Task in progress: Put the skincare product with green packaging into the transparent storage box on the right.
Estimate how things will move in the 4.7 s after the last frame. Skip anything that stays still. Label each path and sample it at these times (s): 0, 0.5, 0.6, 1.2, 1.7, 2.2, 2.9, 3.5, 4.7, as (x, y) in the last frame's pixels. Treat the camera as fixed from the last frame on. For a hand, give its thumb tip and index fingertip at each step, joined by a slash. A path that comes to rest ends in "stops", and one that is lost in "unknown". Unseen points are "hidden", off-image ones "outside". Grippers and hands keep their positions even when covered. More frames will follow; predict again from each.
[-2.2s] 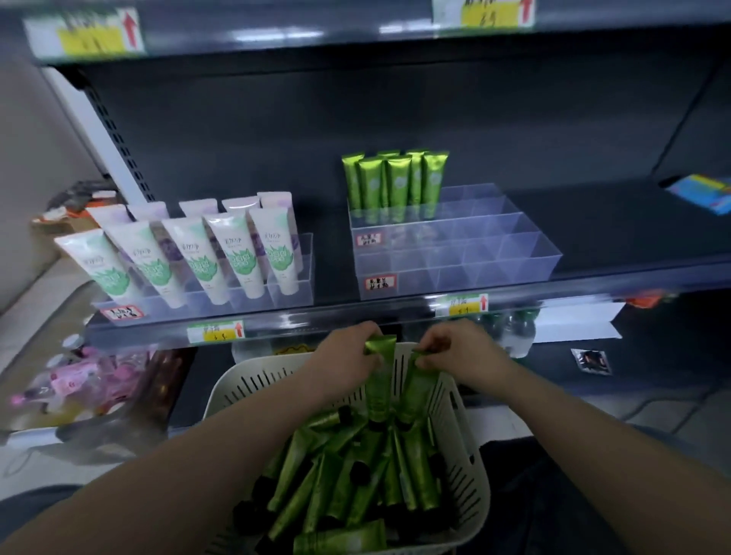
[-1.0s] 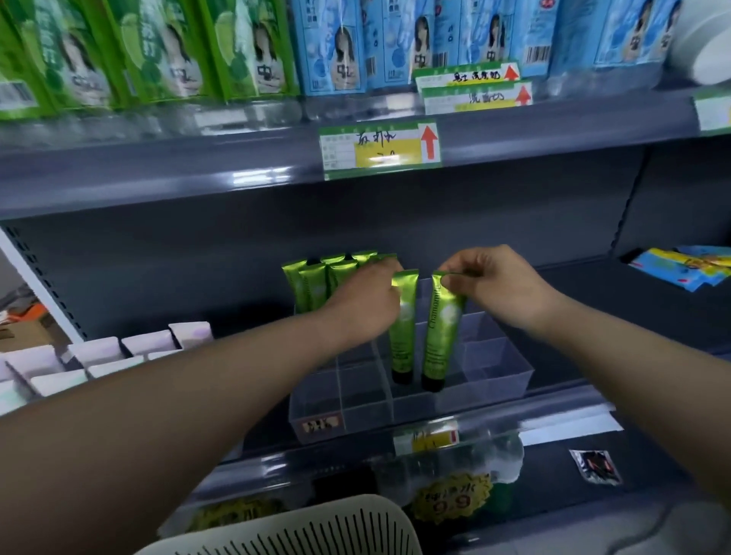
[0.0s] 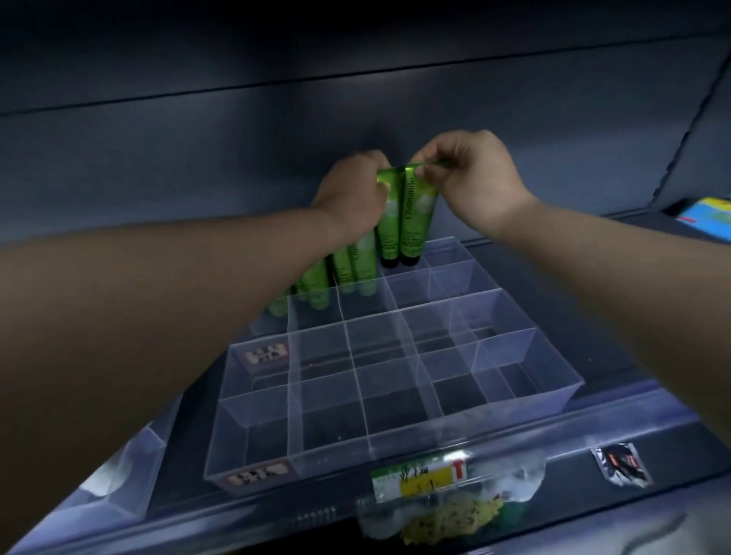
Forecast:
green skincare tube: (389, 217) (385, 245) (385, 247) (383, 242) stops
green skincare tube: (417, 215) (406, 246) (406, 247) (404, 242) stops
left hand: (381, 179)/(387, 175) (380, 206)/(389, 199) (378, 210)/(387, 199) (361, 206)/(386, 193) (363, 226)/(375, 179) (334, 306)/(328, 206) outside/(155, 440) outside outside
right hand: (420, 167)/(410, 169) (408, 205)/(395, 207) (407, 206)/(393, 208) (424, 207)/(404, 189) (385, 241)/(382, 177) (337, 318)/(340, 205) outside/(143, 471) outside outside

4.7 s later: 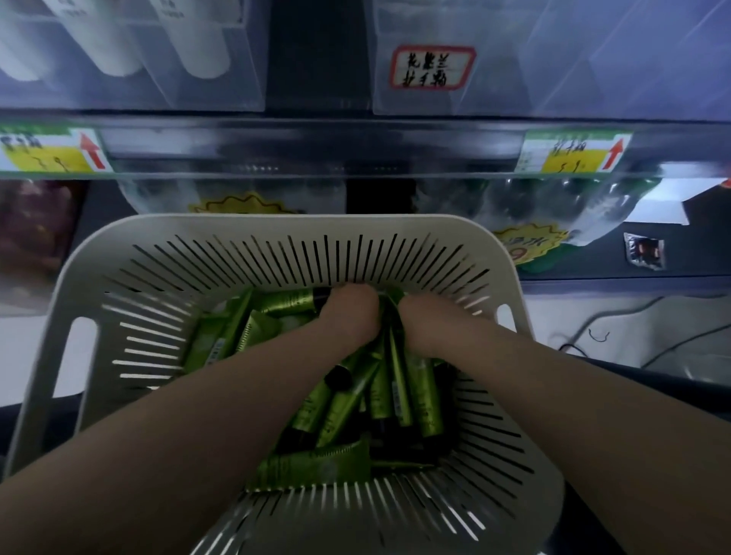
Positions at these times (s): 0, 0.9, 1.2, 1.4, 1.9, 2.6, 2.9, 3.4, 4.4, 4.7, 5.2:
green skincare tube: hidden (348, 353) (353, 346) (364, 336) (464, 261) outside outside outside outside outside outside
green skincare tube: (423, 395) (417, 400) (424, 400) (446, 399) (605, 312) outside outside outside outside outside outside
left hand: (373, 306)/(366, 320) (369, 319)/(362, 316) (367, 308)/(363, 297) (381, 290)/(382, 264) (525, 178)/(545, 154) unknown
right hand: (415, 336)/(413, 334) (412, 344)/(408, 349) (430, 343)/(411, 332) (449, 331)/(430, 313) (635, 207)/(610, 181) outside unknown

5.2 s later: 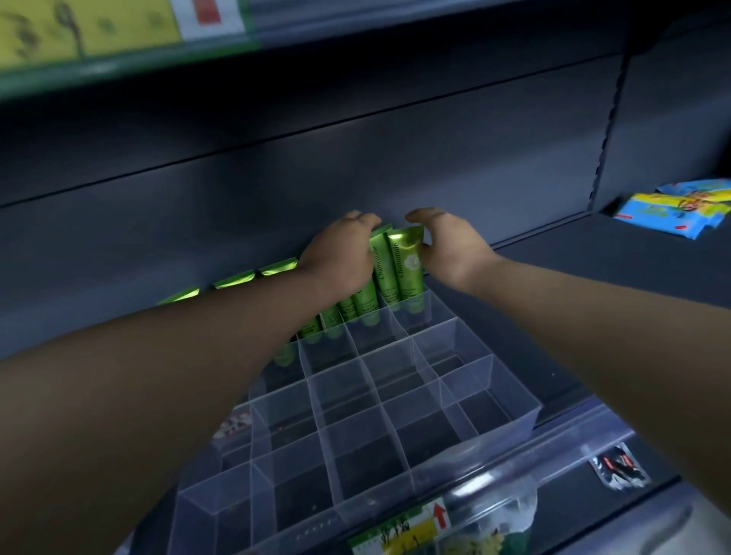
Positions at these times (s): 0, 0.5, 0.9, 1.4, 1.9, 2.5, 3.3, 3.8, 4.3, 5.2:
left hand: (364, 247)/(377, 215) (360, 314)/(360, 242) (293, 467)/(273, 337) outside outside outside outside outside outside outside
right hand: (428, 241)/(409, 210) (374, 313)/(378, 233) (274, 480)/(293, 337) outside outside outside outside outside outside outside

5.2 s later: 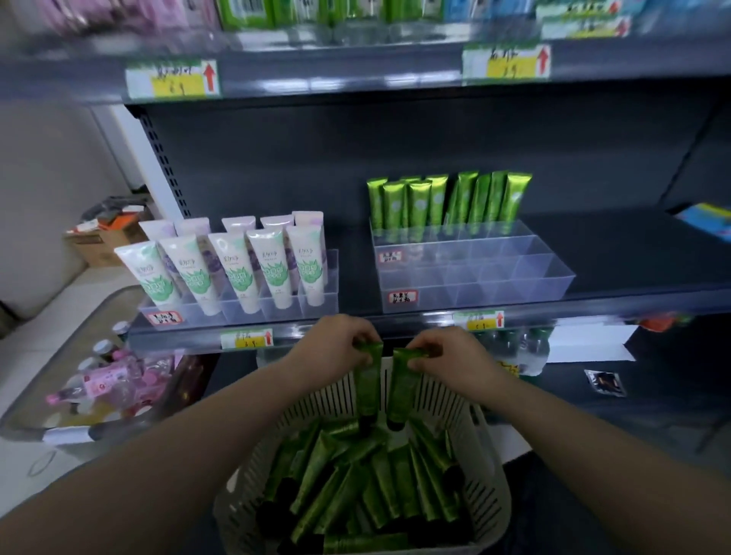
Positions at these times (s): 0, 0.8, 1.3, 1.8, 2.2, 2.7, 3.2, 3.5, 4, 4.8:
green skincare tube: (367, 386) (389, 239) (384, 197) (379, 226) (379, 226) (380, 216) stops
green skincare tube: (402, 388) (420, 243) (406, 197) (395, 221) stops
left hand: (372, 357)/(380, 341) (390, 199)/(399, 186) (379, 169)/(392, 169) (378, 196)/(387, 192) (374, 199)/(386, 184) (377, 225)/(376, 193) (373, 286)/(362, 233) (370, 345)/(356, 289) (363, 427)/(352, 373) (342, 467)/(340, 463)
right hand: (405, 362)/(399, 353) (422, 201)/(415, 196) (410, 167)/(405, 166) (399, 197)/(392, 194) (401, 198)/(393, 189) (391, 231)/(391, 191) (377, 296)/(381, 238) (374, 360)/(379, 296) (380, 440)/(380, 376) (367, 478)/(366, 476)

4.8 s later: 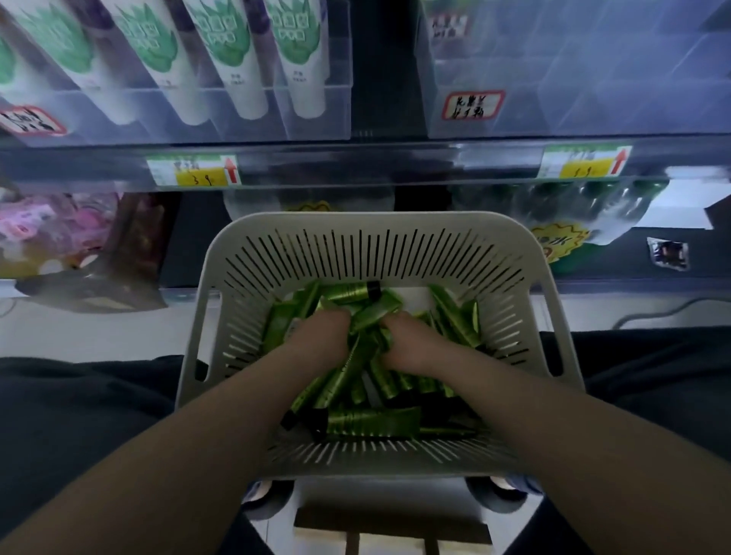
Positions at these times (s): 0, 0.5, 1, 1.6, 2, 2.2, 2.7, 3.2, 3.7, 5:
green skincare tube: (308, 391) (308, 388) (308, 386) (342, 341) (409, 281) (462, 223) (563, 34) outside outside outside
green skincare tube: (346, 372) (339, 382) (340, 381) (402, 354) (487, 290) (546, 242) (678, 13) outside outside outside
left hand: (348, 340)/(345, 335) (345, 329)/(347, 331) (324, 341)/(328, 343) (338, 298)/(361, 301) (417, 212)/(446, 214) (476, 143)/(511, 155) outside outside outside outside
right hand: (379, 355)/(378, 352) (358, 352)/(365, 354) (351, 362)/(362, 351) (411, 328)/(418, 325) (499, 243)/(498, 244) (565, 176)/(575, 186) outside outside outside outside

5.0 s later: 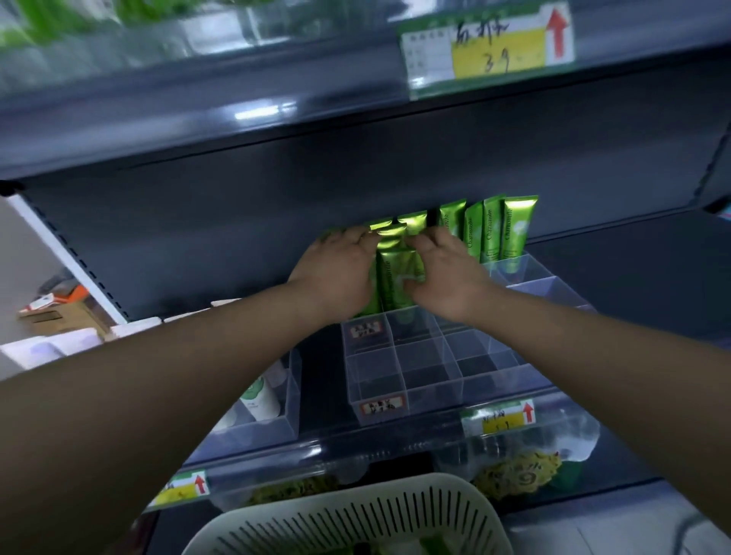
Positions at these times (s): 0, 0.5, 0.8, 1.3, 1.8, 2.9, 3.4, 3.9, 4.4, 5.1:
green skincare tube: outside outside outside outside outside outside outside outside outside (465, 549)
left hand: (367, 273)/(378, 229) (368, 323)/(361, 243) (348, 416)/(335, 308) outside/(302, 472) outside/(313, 540) outside outside outside outside (387, 455)/(416, 451)
right hand: (400, 279)/(406, 232) (367, 331)/(382, 246) (350, 429)/(361, 319) outside/(357, 474) outside/(378, 546) outside outside outside outside (457, 495)/(465, 499)

